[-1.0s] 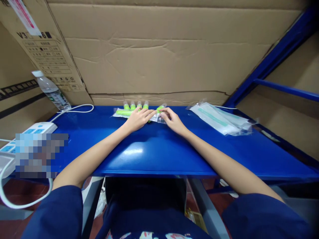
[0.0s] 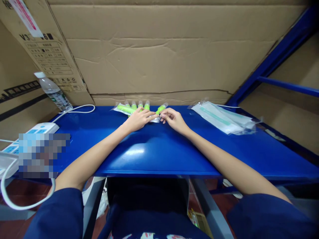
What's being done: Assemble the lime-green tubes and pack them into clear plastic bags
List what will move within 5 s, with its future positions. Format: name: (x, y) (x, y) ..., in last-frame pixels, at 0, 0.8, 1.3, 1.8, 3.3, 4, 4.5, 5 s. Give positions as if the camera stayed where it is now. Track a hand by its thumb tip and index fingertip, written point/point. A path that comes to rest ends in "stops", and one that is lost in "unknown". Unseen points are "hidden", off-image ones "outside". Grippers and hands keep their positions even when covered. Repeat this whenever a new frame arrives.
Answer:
lime-green tube with clear cap: (136, 114) (139, 116) (136, 117) (134, 118) (142, 115) (164, 103) (175, 108) (173, 111)
clear plastic bag with paper insert: (137, 114) (138, 116) (135, 117) (134, 118) (142, 115) (164, 103) (175, 108) (173, 112)
left hand: (149, 119)/(158, 116) (154, 120)/(158, 118) (153, 120)/(155, 120) (152, 120)/(153, 120) (156, 122)/(155, 125) (146, 115)/(156, 107) (137, 113)/(138, 109) (137, 114)/(137, 112)
right hand: (161, 115)/(161, 116) (159, 117)/(163, 114) (156, 121)/(157, 117) (155, 121)/(154, 113) (161, 125)/(151, 115) (174, 114)/(169, 103) (179, 114)/(177, 103) unknown

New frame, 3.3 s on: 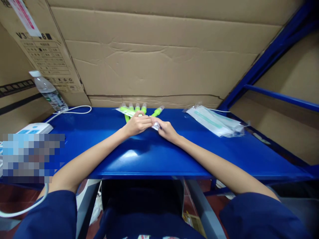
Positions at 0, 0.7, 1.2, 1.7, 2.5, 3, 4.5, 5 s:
lime-green tube with clear cap: (139, 117) (160, 105) (172, 111) (170, 112) (167, 115) stops
clear plastic bag with paper insert: (139, 117) (160, 106) (173, 111) (171, 113) (169, 116) stops
lime-green tube with clear cap: (156, 114) (156, 114) (156, 114) (156, 114) (156, 114) (156, 114) (153, 112) (163, 106)
clear plastic bag with paper insert: hidden hidden hidden hidden hidden (208, 118) (132, 117) (131, 115)
left hand: (152, 124)/(151, 127) (142, 117)/(152, 109) (134, 115)/(135, 111) (134, 115)/(134, 114) (133, 116)/(134, 115) (133, 116)/(134, 115) (117, 109)/(115, 107) (146, 126)/(147, 112)
right hand: (158, 127)/(148, 116) (170, 117)/(165, 106) (175, 116)/(172, 106) unknown

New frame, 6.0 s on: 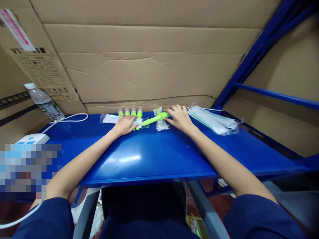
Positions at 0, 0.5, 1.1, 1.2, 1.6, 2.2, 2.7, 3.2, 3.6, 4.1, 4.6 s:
lime-green tube with clear cap: (157, 118) (152, 119) (149, 121) (149, 121) (146, 123) (141, 125) (138, 126) (134, 125) (133, 127) (129, 128) (128, 129)
clear plastic bag with paper insert: (121, 120) (121, 119) (122, 122) (122, 122) (120, 122) (124, 125) (126, 125) (124, 124) (126, 126) (127, 128) (127, 129)
left hand: (138, 124)/(136, 120) (136, 121)/(137, 121) (138, 128)/(141, 119) (137, 128)/(142, 118) (136, 123)/(141, 119) (138, 125)/(144, 121) (141, 129)/(145, 122) (140, 128)/(144, 121) (145, 131)/(148, 124) (146, 131)/(150, 124) (145, 131)/(146, 129)
right hand: (166, 117)/(164, 110) (161, 121)/(161, 114) (156, 122)/(157, 119) (155, 122)/(157, 119) (153, 124)/(154, 122) (153, 128)/(148, 120) (149, 130)/(144, 121) (153, 126)/(151, 126) (151, 128)/(148, 125) (148, 126)/(148, 125) (153, 126)/(151, 127)

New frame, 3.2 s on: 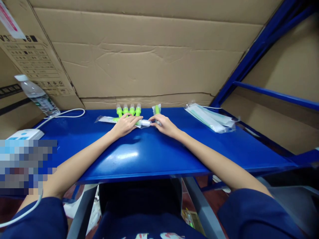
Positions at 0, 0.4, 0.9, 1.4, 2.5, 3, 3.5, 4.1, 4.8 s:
lime-green tube with clear cap: (132, 121) (130, 124) (126, 125) (124, 126) (126, 129) stops
clear plastic bag with paper insert: (122, 121) (123, 123) (123, 125) (121, 127) (123, 130) (122, 130) (122, 130) (121, 131) (124, 130)
left hand: (138, 125)/(142, 118) (143, 128)/(147, 121) (144, 128)/(148, 121) (143, 128)/(144, 126) (147, 131)/(146, 129) (145, 128)/(146, 128) (145, 127)/(146, 126) (143, 126)/(145, 124) (144, 129)/(145, 126)
right hand: (151, 123)/(149, 123) (149, 125)/(147, 122) (146, 123)/(146, 122) (151, 123)/(149, 124) (148, 126)/(145, 123) (143, 133)/(142, 128) (142, 132)/(143, 129) (142, 131)/(139, 126) (142, 131)/(138, 126)

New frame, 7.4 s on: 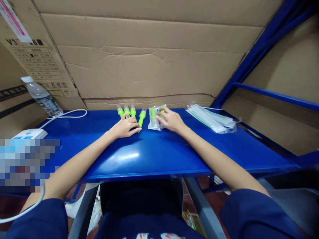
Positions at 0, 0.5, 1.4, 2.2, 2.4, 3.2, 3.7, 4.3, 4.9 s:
lime-green tube with clear cap: (142, 118) (142, 118) (142, 118) (142, 118) (141, 122) (129, 131) (130, 132) (140, 124) (142, 122)
clear plastic bag with paper insert: hidden (207, 116) (153, 120) (120, 117) (120, 116) (122, 118) (116, 115) (117, 102) (111, 97)
left hand: (141, 129)/(138, 129) (140, 128)/(140, 129) (138, 119)/(137, 114) (105, 103)/(106, 103) (124, 116)/(125, 110) (124, 116)/(126, 110) (112, 125)/(110, 123) (122, 112)/(116, 118) (125, 107)/(124, 111)
right hand: (156, 117)/(158, 115) (193, 116)/(194, 115) (147, 127)/(138, 119) (141, 134)/(136, 127) (141, 135)/(136, 127) (139, 136)/(136, 126) (140, 134)/(133, 128) (144, 130)/(141, 122) (147, 128)/(144, 120)

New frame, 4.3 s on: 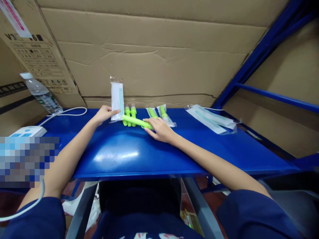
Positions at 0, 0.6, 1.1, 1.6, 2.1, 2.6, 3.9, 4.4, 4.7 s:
lime-green tube with clear cap: (140, 123) (142, 121) (145, 117) (144, 118) (143, 118) (134, 113) (136, 111) (132, 112) (138, 109)
clear plastic bag with paper insert: (117, 100) (112, 95) (112, 98) (107, 97) (119, 105) (110, 104) (137, 111) (133, 112) (138, 109)
left hand: (122, 111)/(116, 116) (126, 106)/(124, 109) (129, 110)/(127, 109) (126, 107)/(123, 107) (137, 115)/(134, 113) (127, 108)/(124, 108) (147, 130)/(144, 130) (142, 121)/(141, 121) (146, 129)/(143, 127)
right hand: (144, 129)/(141, 121) (147, 127)/(144, 120) (149, 124)/(146, 116) (149, 124)/(146, 117) (148, 125)/(146, 114) (151, 122)/(150, 115) (142, 132)/(144, 124) (143, 138)/(142, 126) (146, 128)/(146, 130)

